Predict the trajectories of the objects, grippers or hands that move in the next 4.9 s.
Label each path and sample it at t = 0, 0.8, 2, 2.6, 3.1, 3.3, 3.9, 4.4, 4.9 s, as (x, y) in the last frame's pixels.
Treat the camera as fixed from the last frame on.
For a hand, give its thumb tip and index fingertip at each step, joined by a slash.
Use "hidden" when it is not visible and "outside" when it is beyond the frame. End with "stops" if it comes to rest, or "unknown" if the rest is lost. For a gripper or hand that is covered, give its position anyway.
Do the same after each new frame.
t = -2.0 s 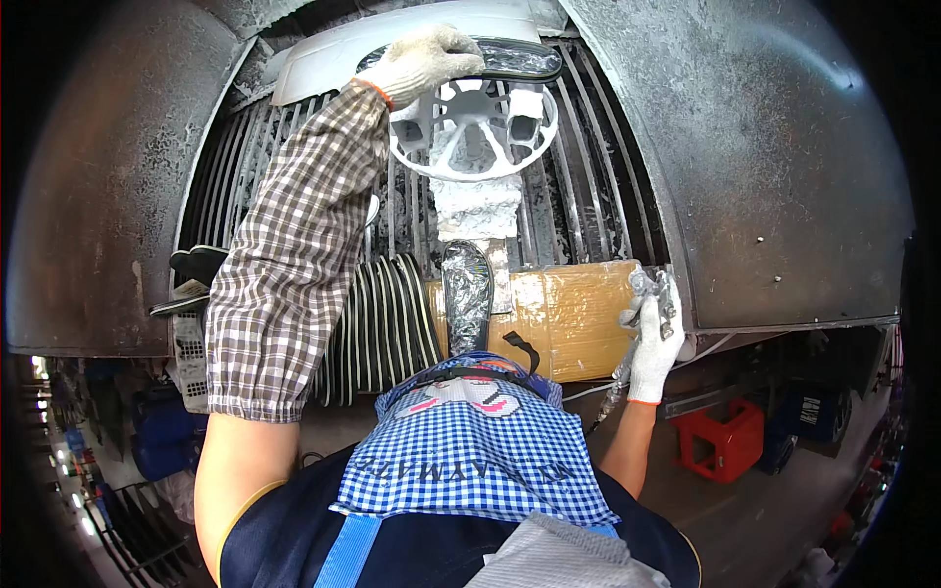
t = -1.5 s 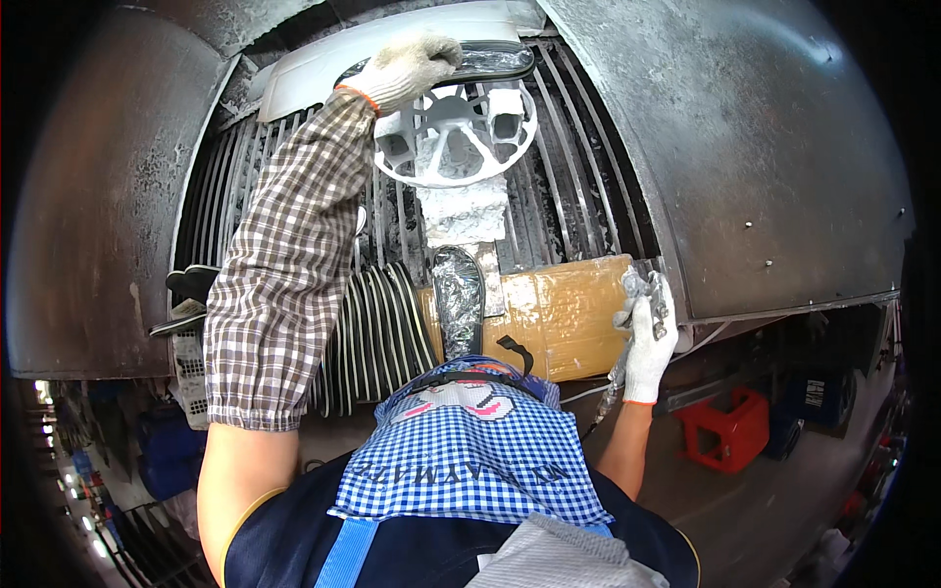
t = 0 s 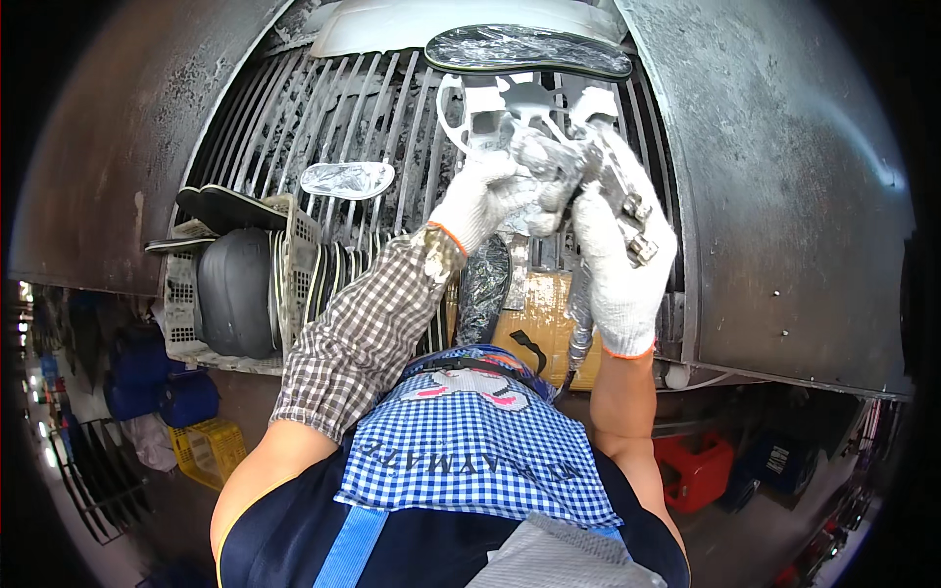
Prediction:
paint-coated metal spray gun: (595, 176) (633, 150) (684, 164) (714, 189) (724, 218) (726, 222) (701, 212) (678, 194) (678, 193)
white spoked turntable wheel: (515, 113) (519, 119) (533, 120) (536, 120) (526, 115) (526, 116) (530, 117) stops
plastic-wrapped shoe sole: (528, 51) (526, 51) (550, 57) (574, 62) (556, 59) (558, 62) (570, 64) (563, 72) (548, 78)
left hand: (506, 167)/(520, 155) (522, 168)/(529, 159) (516, 168)/(530, 161) (494, 160)/(513, 154) (436, 140)/(450, 137) (435, 146)/(448, 143) (467, 161)/(487, 158) (437, 142)/(453, 140) (414, 123)/(427, 123)
right hand: (584, 200)/(605, 139) (621, 168)/(642, 126) (680, 171)/(690, 138) (714, 197)/(725, 167) (729, 234)/(737, 200) (728, 238)/(735, 202) (698, 231)/(704, 190) (673, 214)/(679, 173) (674, 208)/(680, 169)

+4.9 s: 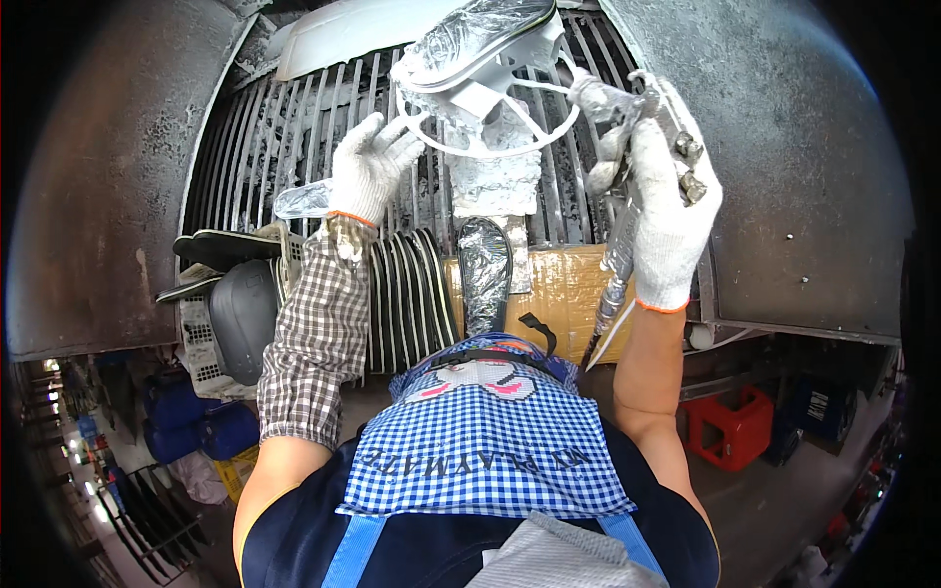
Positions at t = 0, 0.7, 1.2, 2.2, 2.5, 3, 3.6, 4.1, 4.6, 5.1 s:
paint-coated metal spray gun: (644, 115) (647, 87) (602, 69) (683, 113) (694, 125) (701, 120) (697, 140) (641, 133) (622, 74) (688, 83)
plastic-wrapped shoe sole: (476, 37) (479, 27) (479, 20) (493, 24) (495, 26) (496, 25) (487, 32) (469, 39) (469, 35) (470, 30)
left hand: (370, 121)/(384, 118) (367, 115)/(381, 112) (416, 139)/(441, 127) (380, 133)/(400, 127) (364, 124)/(380, 118) (446, 144)/(465, 141) (406, 135)/(425, 128) (372, 124)/(382, 120) (400, 135)/(420, 127) (402, 140)/(427, 127)
right hand: (642, 131)/(641, 89) (648, 95)/(651, 64) (594, 82)/(600, 47) (683, 125)/(688, 88) (696, 143)/(703, 103) (703, 136)/(705, 98) (701, 163)/(698, 117) (645, 160)/(639, 108) (618, 89)/(617, 60) (679, 89)/(691, 64)

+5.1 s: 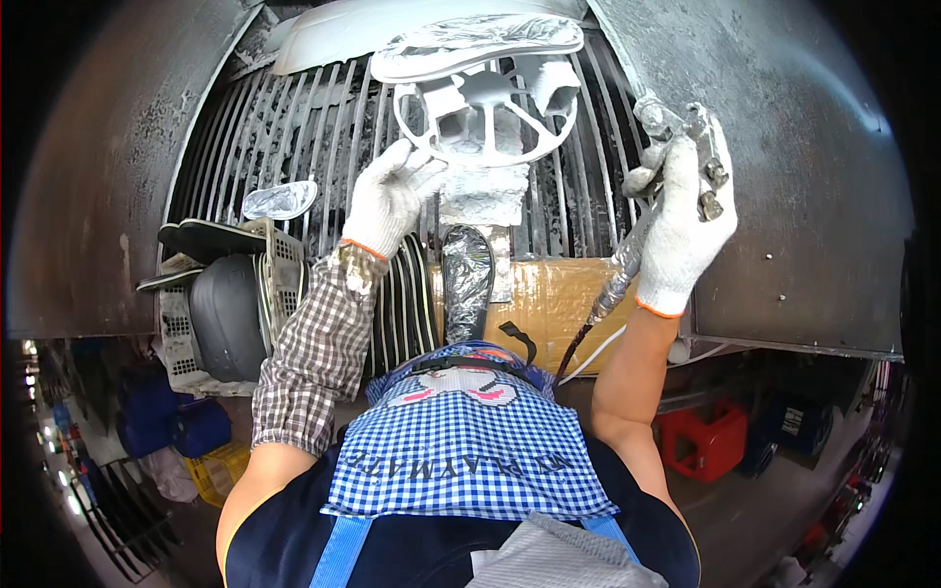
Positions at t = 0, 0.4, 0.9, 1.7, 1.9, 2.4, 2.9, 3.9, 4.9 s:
paint-coated metal spray gun: (688, 137) (594, 107) (633, 125) (675, 177) (689, 182) (672, 199) (628, 176) (646, 130) (677, 165)
plastic-wrapped shoe sole: (476, 44) (478, 39) (481, 40) (487, 36) (492, 37) (494, 43) (485, 53) (490, 35) (500, 37)
left hand: (398, 151)/(422, 138) (413, 150)/(433, 142) (396, 147)/(420, 138) (446, 158)/(467, 150) (442, 155)/(464, 148) (395, 141)/(411, 138) (357, 113)/(372, 121) (402, 141)/(429, 137) (390, 138)/(413, 137)
right hand: (680, 144)/(694, 117) (578, 129)/(596, 86) (626, 143)/(634, 102) (681, 206)/(690, 150) (685, 202)/(694, 158) (671, 223)/(678, 173) (618, 200)/(626, 150) (637, 148)/(653, 107) (672, 180)/(682, 136)

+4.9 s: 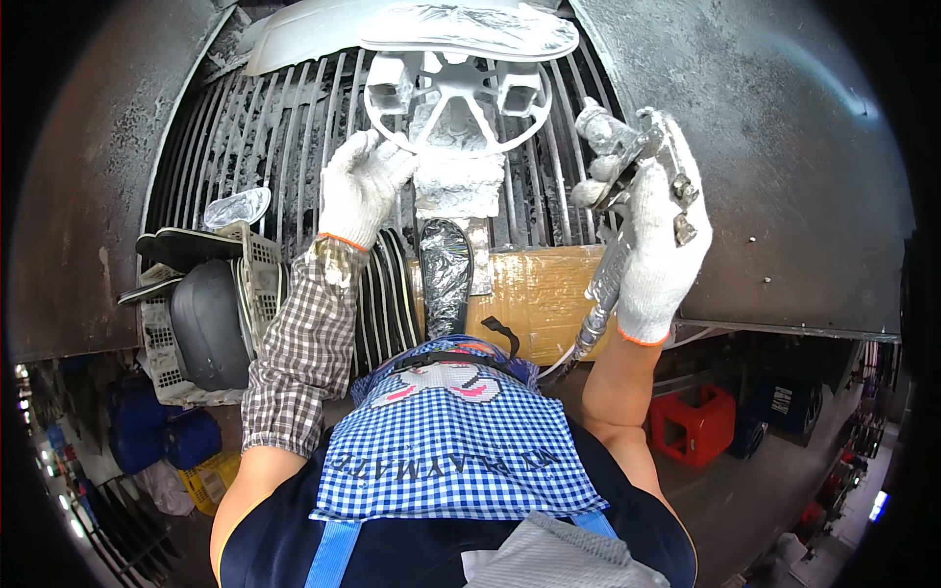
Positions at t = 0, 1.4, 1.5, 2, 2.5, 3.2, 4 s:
paint-coated metal spray gun: (647, 150) (680, 210) (680, 213) (668, 237) (662, 222) stops
plastic-wrapped shoe sole: (468, 29) (490, 53) (484, 55) (476, 63) (441, 36) (457, 46) (427, 46)
left hand: (360, 136)/(383, 133) (339, 125)/(351, 132) (332, 119)/(344, 127) (334, 112)/(346, 117) (406, 147)/(423, 144) (369, 135)/(387, 136) (341, 130)/(395, 129)
right hand: (643, 166)/(652, 122) (680, 222)/(690, 185) (676, 229)/(686, 194) (673, 249)/(677, 213) (669, 229)/(673, 197) (663, 231)/(669, 198) (658, 234)/(665, 204)

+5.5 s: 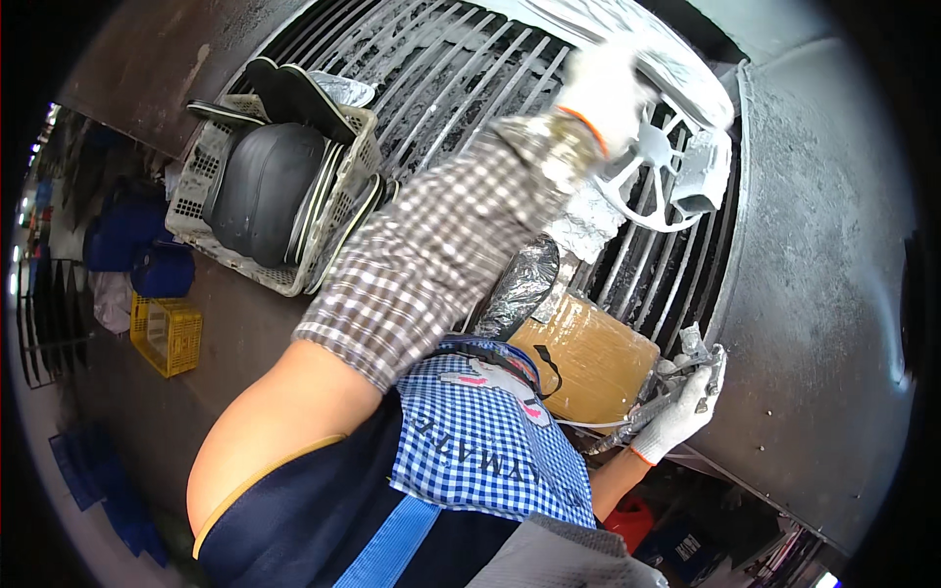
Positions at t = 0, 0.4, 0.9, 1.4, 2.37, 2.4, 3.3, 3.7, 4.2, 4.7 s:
paint-coated metal spray gun: (694, 363) (685, 362) (688, 361) (680, 370) (687, 399) (688, 399) stops
plastic-wrapped shoe sole: (647, 49) (460, 84) (449, 100) (551, 148) stops
plastic-wrapped shoe sole: (519, 290) (519, 290) (519, 290) (519, 290) (724, 188) (732, 172) (677, 104) (676, 106) (682, 111) (684, 112)
left hand: (651, 93)/(657, 67) (468, 83)/(469, 78) (443, 99)/(461, 110) (552, 221)/(551, 209) (680, 135)/(680, 103) (683, 105)/(681, 78) (623, 50)/(628, 39) (625, 52)/(623, 36) (642, 68)/(634, 29) (678, 126)/(687, 115)
right hand: (708, 368)/(715, 348) (696, 364)/(705, 345) (699, 366)/(707, 347) (685, 370)/(698, 356) (689, 401)/(702, 389) stops

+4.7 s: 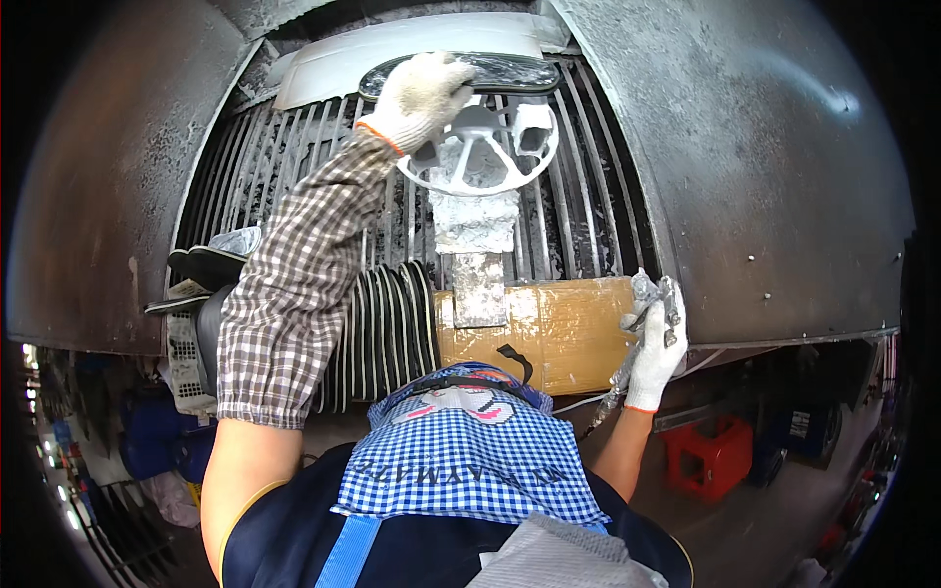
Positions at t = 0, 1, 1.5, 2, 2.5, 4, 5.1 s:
paint-coated metal spray gun: (656, 300) (640, 274) (643, 280) (640, 268) (520, 172) (584, 152) (658, 161)
left hand: (467, 90)/(470, 73) (349, 93)/(359, 95) (388, 83)/(382, 74) (357, 96)/(365, 100) (452, 188)/(461, 184) (460, 190)/(472, 183) (437, 187)/(451, 180)
right hand: (658, 302)/(670, 281) (641, 280)/(651, 254) (642, 285)/(652, 258) (639, 272)/(649, 245) (511, 201)/(519, 140) (580, 165)/(587, 126) (656, 166)/(667, 137)

